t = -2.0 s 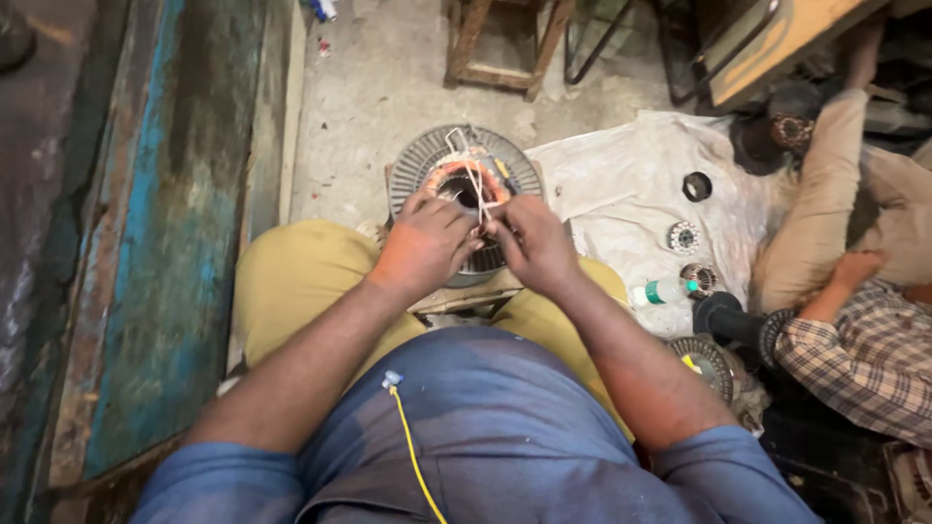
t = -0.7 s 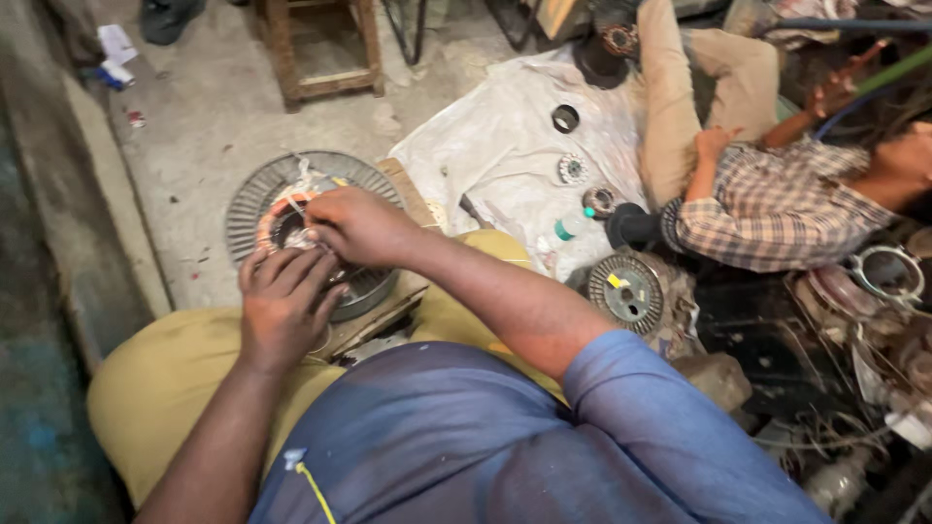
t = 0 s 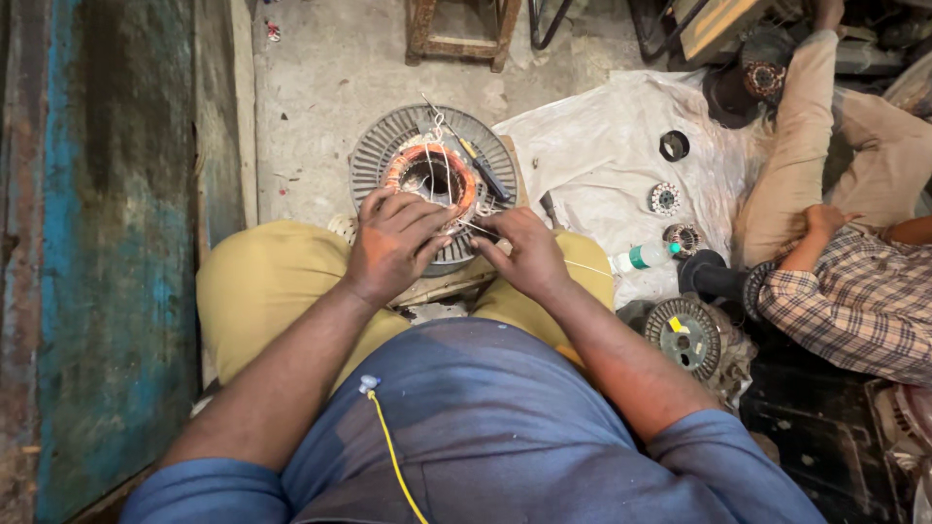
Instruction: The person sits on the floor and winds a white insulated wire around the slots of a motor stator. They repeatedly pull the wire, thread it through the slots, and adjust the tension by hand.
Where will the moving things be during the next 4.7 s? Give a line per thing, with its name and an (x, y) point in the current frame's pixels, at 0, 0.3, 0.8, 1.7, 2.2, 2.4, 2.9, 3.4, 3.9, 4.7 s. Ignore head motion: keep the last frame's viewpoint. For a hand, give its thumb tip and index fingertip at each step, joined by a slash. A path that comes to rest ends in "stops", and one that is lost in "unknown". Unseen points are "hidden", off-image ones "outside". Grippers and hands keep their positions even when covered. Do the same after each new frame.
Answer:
copper-wound motor stator: (431, 185) (428, 180) (426, 192) (425, 190) (424, 197) (422, 197) (419, 201) (422, 203) stops
white insulated wire: (473, 226) (523, 243) (550, 316) (462, 250) (473, 241) (476, 238) (453, 224) (464, 238) (457, 244) (475, 278)
left hand: (446, 243)/(454, 212) (448, 242)/(457, 211) (444, 246)/(449, 219) (442, 244)/(448, 214) (450, 250)/(450, 208) (446, 250)/(447, 209) (440, 258)/(441, 217) (449, 253)/(445, 216) (448, 256)/(443, 215) (446, 283)/(446, 270)
right hand: (476, 241)/(485, 225) (568, 271)/(575, 268) (706, 292)/(710, 284) (473, 266)/(463, 257) (491, 263)/(485, 261) (498, 253)/(489, 249) (465, 225)/(453, 228) (474, 247)/(467, 252) (481, 264)/(475, 259) (512, 289)/(512, 268)

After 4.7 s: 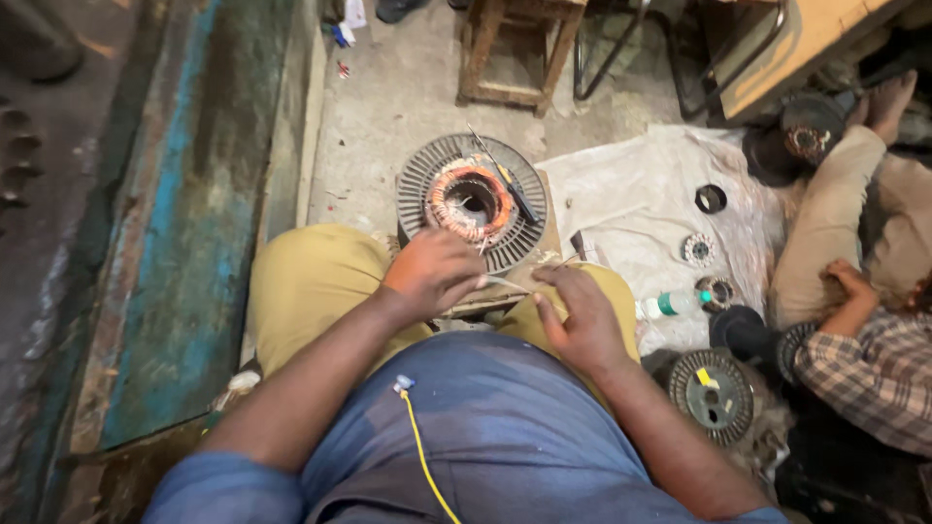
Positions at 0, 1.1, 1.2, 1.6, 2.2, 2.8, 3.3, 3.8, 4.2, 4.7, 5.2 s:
copper-wound motor stator: (469, 202) (469, 202) (469, 202) (469, 202) (469, 202) (469, 202) (469, 202) (470, 201) (481, 215) (493, 237) (494, 240)
white insulated wire: (504, 284) (501, 303) (501, 303) (501, 299) (525, 328) (520, 322) stops
left hand: (476, 286)/(478, 274) (482, 322)/(482, 310) (475, 314)/(479, 303) (453, 281)/(446, 276) (439, 265)/(440, 257) (506, 294)/(499, 282) (493, 293)/(490, 242) (471, 251)/(442, 148) (478, 276)/(461, 171) (486, 299)/(493, 216) (488, 297)/(495, 216)
right hand: (539, 297)/(540, 277) (537, 325)/(529, 308) (548, 324)/(538, 306) (553, 322)/(546, 313) (658, 290)/(688, 273) (542, 314)/(547, 302) (567, 283)/(575, 283) (600, 272)/(604, 265) (569, 259)/(578, 255) (554, 274)/(560, 271) (533, 273)/(540, 269)

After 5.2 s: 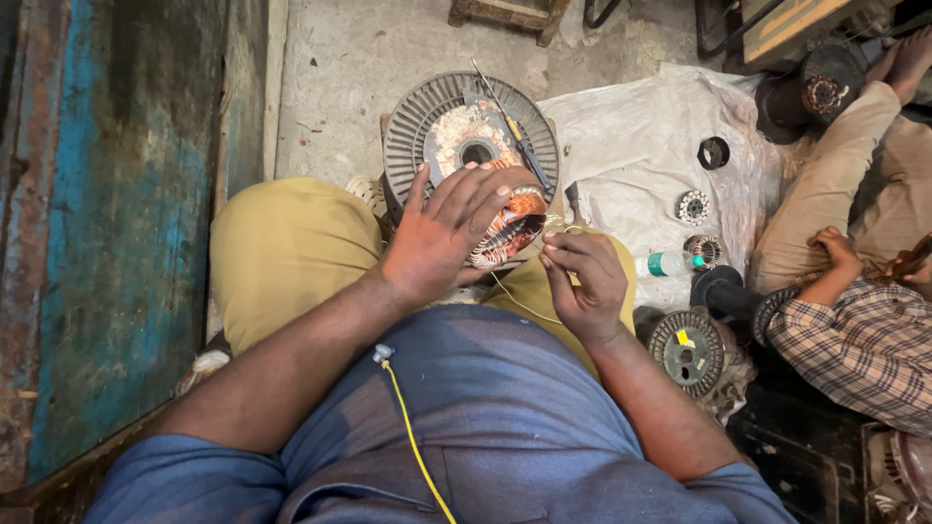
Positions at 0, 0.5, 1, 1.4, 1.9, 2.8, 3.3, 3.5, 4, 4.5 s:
copper-wound motor stator: (502, 220) (498, 216) (483, 183) (472, 176) (471, 167) (473, 173) (473, 172) (473, 175) stops
white insulated wire: (527, 309) (524, 307) (525, 309) (521, 305) (521, 310) (513, 298) (512, 296) (514, 299) (504, 282) (481, 218)
left hand: (488, 274)/(504, 189) (486, 271)/(498, 183) (479, 235)/(463, 117) (481, 229)/(464, 130) (480, 215)/(487, 157) (485, 222)/(494, 185) (482, 220)/(495, 180) (484, 219)/(497, 178) (488, 217)/(504, 174) (489, 192)/(496, 179)
right hand: (541, 255)/(550, 253) (537, 268)/(541, 263) (499, 208)/(511, 201) (488, 179)/(493, 173) (484, 192)/(505, 163) (522, 232)/(525, 212) (496, 244)/(498, 229) (497, 249)/(496, 231) (496, 249)/(491, 236) (496, 260)/(495, 248)

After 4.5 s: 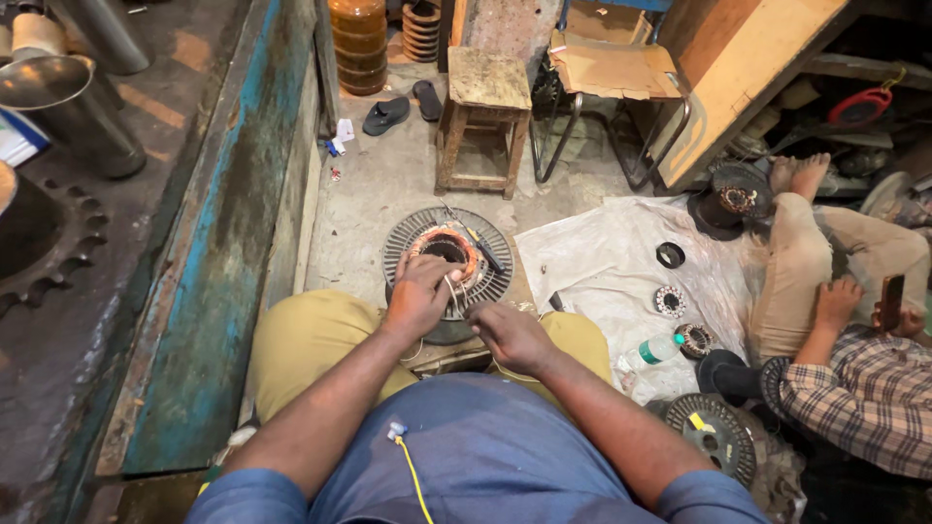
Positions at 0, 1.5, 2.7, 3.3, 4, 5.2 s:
white insulated wire: (457, 295) (511, 317) (472, 358) (427, 348) (514, 316) (542, 310)
left hand: (458, 273)/(463, 266) (441, 286)/(443, 266) (454, 371)/(455, 323) (292, 288)/(352, 242) (340, 285)/(388, 240) (422, 222)/(441, 220)
right hand: (474, 328)/(472, 319) (826, 468)/(846, 476) (482, 307)/(488, 305) (586, 304)/(596, 308) (820, 385)/(823, 366) (617, 331)/(623, 341)

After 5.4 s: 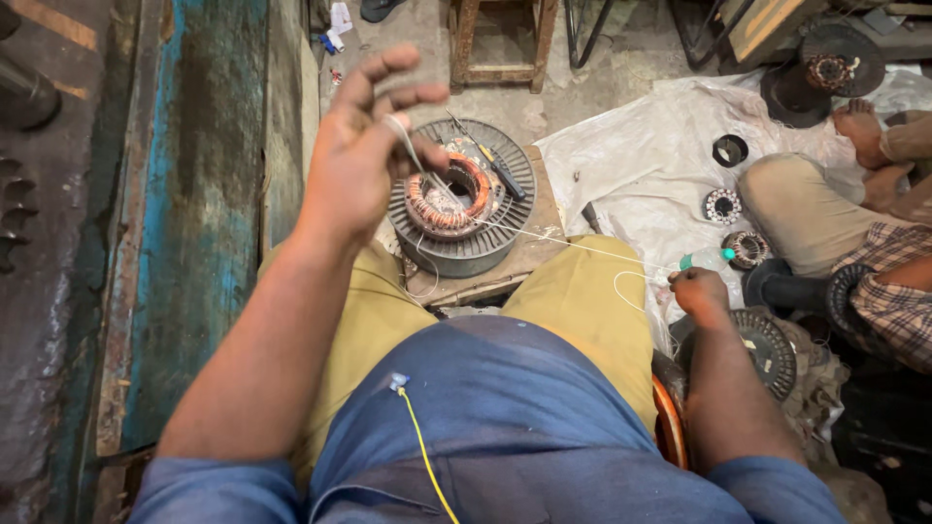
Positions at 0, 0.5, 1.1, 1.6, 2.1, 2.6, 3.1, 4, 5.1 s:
white insulated wire: (561, 243) (554, 249) (511, 235) (485, 228) (482, 229) (484, 232) (486, 237) (577, 246) (525, 225)
left hand: (403, 108)/(409, 51) (394, 90)/(371, 47) (455, 212)/(472, 197) (453, 218)/(465, 204) (451, 214)/(465, 204) (455, 215)/(454, 205) (462, 213)/(463, 204) (459, 209)/(459, 201) (464, 209)/(469, 200)
right hand: (660, 260)/(666, 269) (666, 294)/(686, 293) (553, 246)/(558, 223) (492, 239)/(495, 220) (495, 241)/(492, 231) (506, 248)/(494, 234) (515, 256)/(501, 243) (723, 279)/(708, 266) (826, 260)/(818, 248)

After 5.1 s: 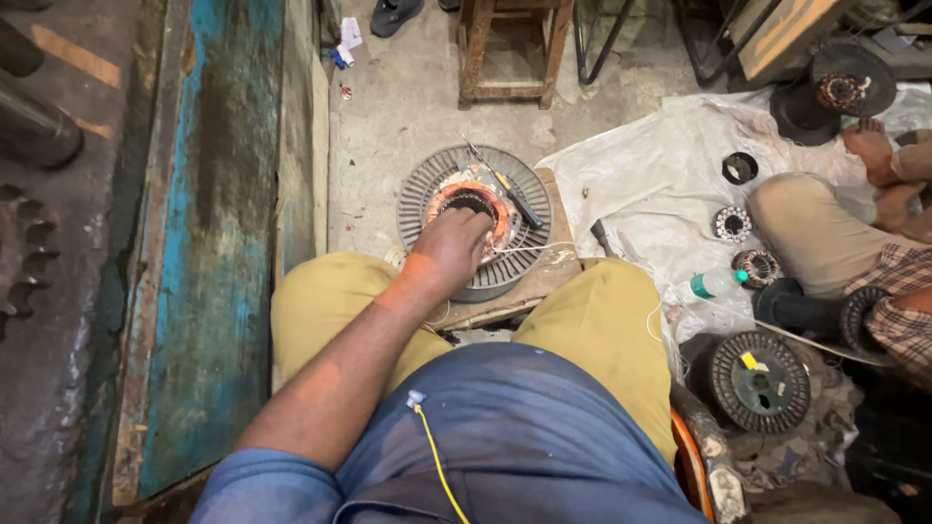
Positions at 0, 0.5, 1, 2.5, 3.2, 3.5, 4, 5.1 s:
white insulated wire: (539, 247) (590, 299) (504, 257) (500, 253) (505, 261) (505, 261) (494, 259) (473, 276)
left hand: (482, 238)/(487, 229) (479, 238)/(483, 229) (482, 237)/(483, 229) (497, 265)/(485, 231) (497, 265)/(485, 236) (498, 267)/(485, 236) (495, 266)/(492, 225) (481, 322)/(487, 311)
right hand: (851, 291)/(842, 278) (763, 249)/(757, 233) (510, 267)/(506, 249) (523, 251)/(512, 261) (527, 265)/(518, 277) (527, 268)/(518, 279) (512, 289)/(496, 284) (572, 289)/(560, 261)

